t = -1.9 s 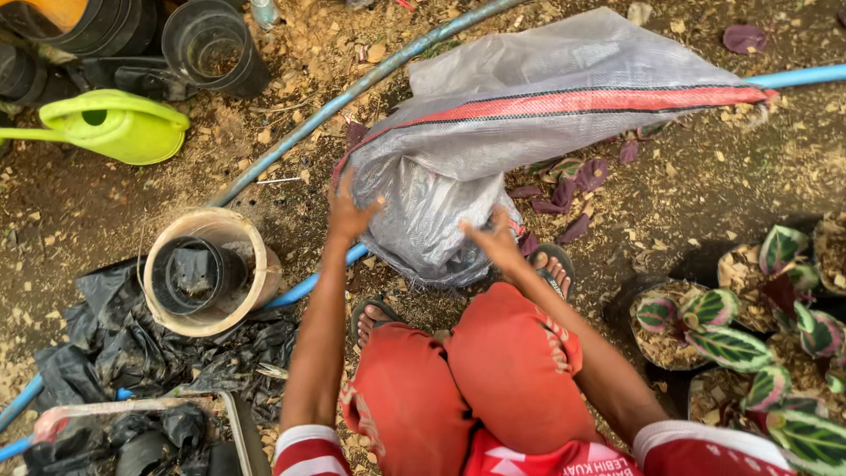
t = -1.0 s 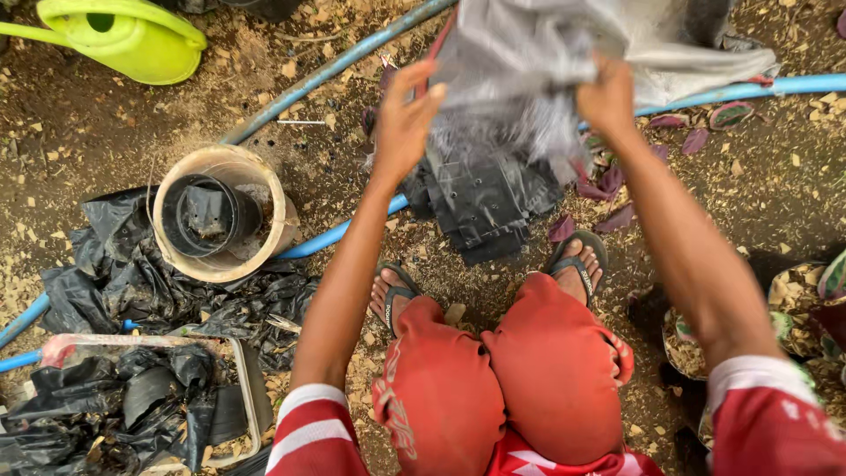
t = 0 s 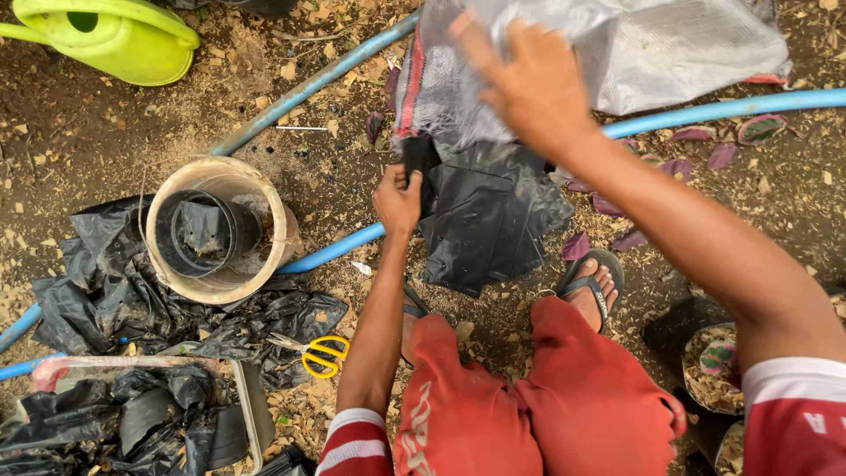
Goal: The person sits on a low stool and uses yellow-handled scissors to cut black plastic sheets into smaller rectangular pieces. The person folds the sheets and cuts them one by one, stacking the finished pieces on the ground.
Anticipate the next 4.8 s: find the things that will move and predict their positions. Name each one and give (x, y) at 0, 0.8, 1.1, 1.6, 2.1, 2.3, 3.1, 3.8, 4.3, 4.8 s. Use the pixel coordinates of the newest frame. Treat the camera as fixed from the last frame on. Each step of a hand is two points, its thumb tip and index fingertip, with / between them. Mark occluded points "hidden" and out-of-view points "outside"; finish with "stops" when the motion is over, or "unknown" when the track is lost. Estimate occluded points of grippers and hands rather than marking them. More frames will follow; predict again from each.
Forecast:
white woven sack with red stripe: (595, 56) (696, 57) (739, 24) (703, 44) (740, 68) (727, 69) (684, 56) stops
bundle of black plastic sheets: hidden hidden hidden hidden (713, 23) (694, 25) (675, 137) (520, 210) (402, 262) (398, 285)
pile of black plastic sheets: (486, 212) (481, 185) (472, 181) (481, 159) (481, 159) (481, 159) (481, 159) (481, 159) (481, 159) (500, 193)
left hand: (417, 173)/(407, 170) (406, 208)/(399, 209) (393, 209)/(376, 206) (404, 211)/(383, 202) (417, 218)/(397, 207) (427, 217)/(405, 206) (460, 223)/(454, 207) (506, 261)/(481, 225) (411, 325)/(376, 302) (413, 315)/(376, 318)
right hand: (492, 96)/(484, 53) (622, 10)/(622, 23) (641, 28)/(645, 34) (663, 87)/(675, 81) (703, 17)/(770, 6) (693, 25)/(720, 14) (688, 164)/(687, 146) (609, 271)/(603, 276) (757, 197)/(758, 196) (533, 206)/(552, 179)

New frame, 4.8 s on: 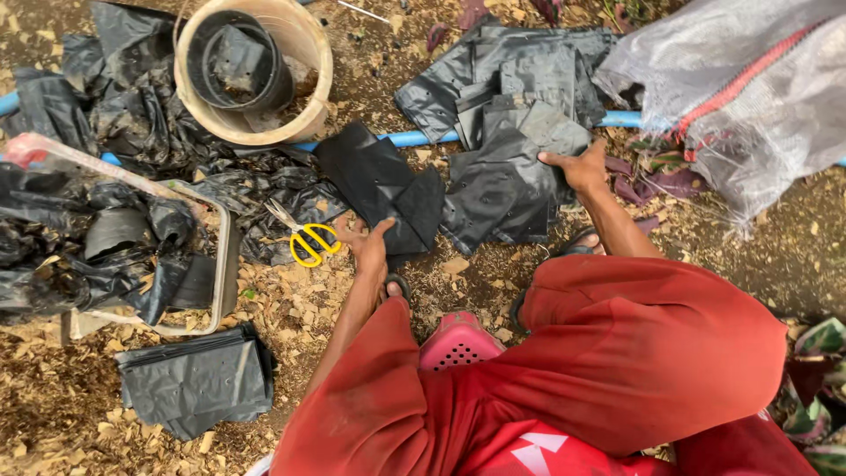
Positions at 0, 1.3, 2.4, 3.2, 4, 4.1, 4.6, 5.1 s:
black plastic sheet: hidden (466, 177) (464, 182) (364, 243) (356, 241) (360, 245) (382, 277) (384, 259)
bundle of black plastic sheets: (381, 189) (444, 155) stops
pile of black plastic sheets: (516, 132) (537, 124) stops
left hand: (387, 220)/(348, 212) (422, 218)/(415, 206) (398, 212)/(400, 200) (347, 239)/(353, 239) (300, 270)/(303, 275) (309, 270)/(306, 265) (351, 263)/(348, 257) (373, 270)/(370, 254)
right hand: (545, 154)/(570, 137) (488, 158)/(490, 156) (502, 139)/(506, 138) (412, 184)/(410, 186) (415, 202)/(425, 191) (413, 204)/(431, 198) (397, 255)/(399, 247) (394, 232)/(396, 227)

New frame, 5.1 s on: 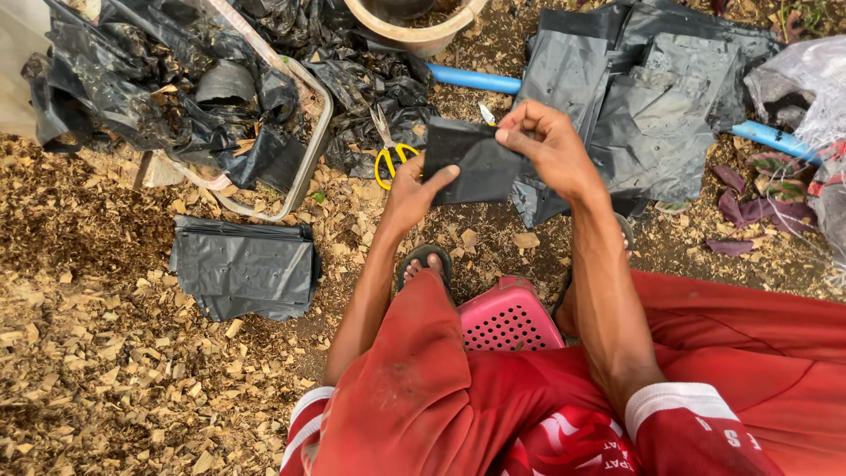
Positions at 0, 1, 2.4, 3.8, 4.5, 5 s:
black plastic sheet: (473, 163) (394, 104) (477, 150) (488, 154) (486, 171) (485, 185)
left hand: (457, 169)/(456, 155) (378, 122)/(399, 133) (438, 144)/(446, 107) (456, 138)/(471, 125) (462, 167)/(461, 135) (456, 172)/(456, 146)
right hand: (500, 136)/(504, 133) (620, 127)/(610, 109) (525, 123)/(527, 120) (530, 115)/(536, 127) (506, 161)/(501, 141) (516, 169)/(504, 143)

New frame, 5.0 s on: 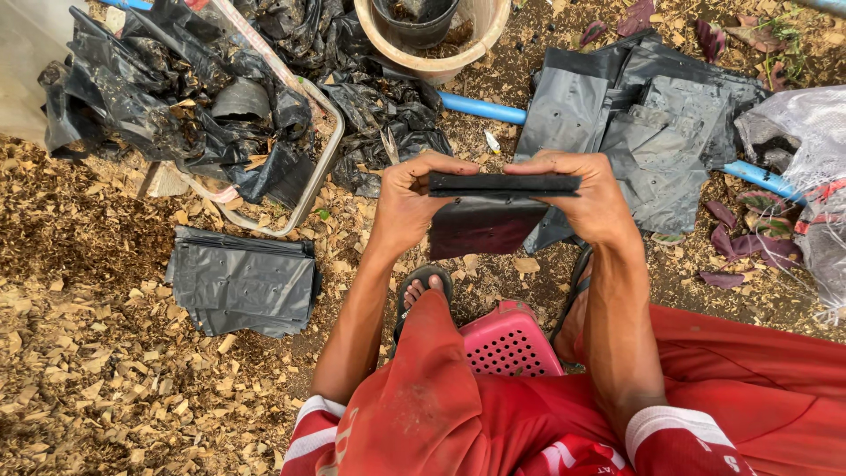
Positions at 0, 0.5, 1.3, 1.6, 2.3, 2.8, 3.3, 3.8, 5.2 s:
black plastic sheet: (494, 209) (505, 212) (493, 197) (498, 204) (501, 199) (508, 221) (502, 238) (483, 195) (490, 201)
left hand: (467, 195)/(469, 170) (455, 191)/(469, 183) (482, 171)/(476, 161) (474, 172)/(481, 169) (457, 165)/(478, 166) (468, 187)/(498, 209) (456, 197)/(492, 228) (438, 149)/(453, 143) (486, 158)/(499, 143)
right hand: (525, 195)/(515, 170) (576, 175)/(544, 146) (516, 181)/(523, 148) (506, 180)/(512, 170) (532, 178)/(525, 162) (537, 215)/(522, 214) (530, 208)/(527, 202) (495, 202)/(495, 153) (510, 165)/(506, 155)

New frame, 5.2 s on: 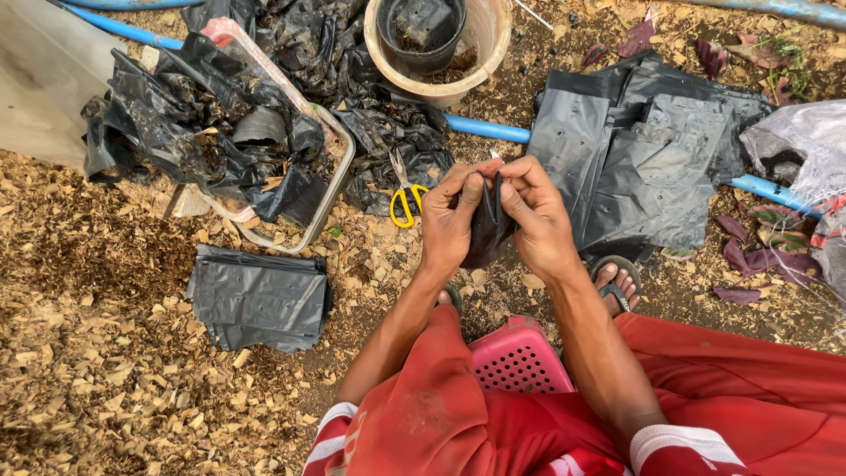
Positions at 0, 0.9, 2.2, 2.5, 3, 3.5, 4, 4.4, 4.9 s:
yellow-handled scissors: (406, 193) (406, 193) (480, 190) (540, 196) (528, 239) (519, 249) (512, 244) (507, 233) (509, 226)
black plastic sheet: (488, 218) (433, 199) (403, 215) (446, 230) (463, 238) (457, 248) (455, 240) (458, 236) (460, 226)
left hand: (482, 178)/(495, 164) (419, 175)/(421, 186) (418, 203)/(398, 197) (478, 207)/(473, 195) (488, 210)/(481, 195) (481, 224)/(474, 210) (479, 215)/(474, 206) (481, 206)/(478, 202) (486, 201)/(485, 199)
right hand: (506, 185)/(502, 175) (451, 196)/(455, 186) (447, 216)/(469, 187) (491, 207)/(521, 183) (495, 284)/(510, 230) (484, 290)/(516, 241) (487, 263)/(516, 246) (482, 244)/(508, 240) (485, 227)/(502, 235)

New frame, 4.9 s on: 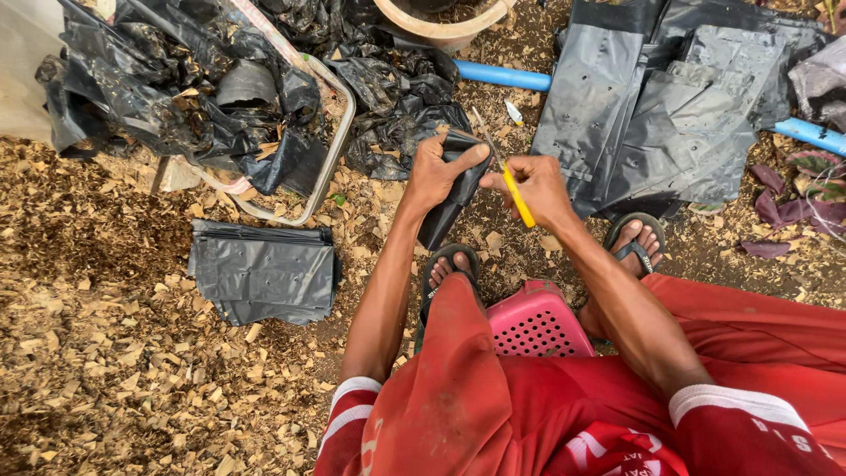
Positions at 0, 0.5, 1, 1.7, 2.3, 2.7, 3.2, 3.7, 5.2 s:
yellow-handled scissors: (508, 177) (485, 187) (492, 186) (500, 184) (500, 184) (500, 184) (500, 184) (500, 184) hidden
black plastic sheet: (455, 182) (430, 195) (430, 224) (235, 270) (264, 261) stops
black plastic sheet: hidden hidden hidden hidden (571, 119) (585, 113) (503, 101) (477, 103) (543, 135)
bundle of black plastic sheets: (591, 99) (591, 99) (591, 99) (591, 99) (591, 99) (591, 99) (591, 99) (591, 105) (601, 53)
left hand: (483, 152)/(481, 150) (401, 153)/(407, 145) (439, 225)/(411, 174) (207, 282)/(220, 274) (369, 179)/(343, 167) (486, 160)/(473, 134) (480, 126)/(476, 123) (457, 113)/(460, 104) (503, 142)/(512, 133)
right hand: (482, 182)/(500, 190) (463, 196)/(464, 168) (451, 176)/(457, 171) (487, 138)/(500, 130) (567, 142)/(614, 127) (582, 128)/(624, 113) (581, 126)/(607, 117) (580, 150)/(589, 134) (592, 78)/(599, 85)

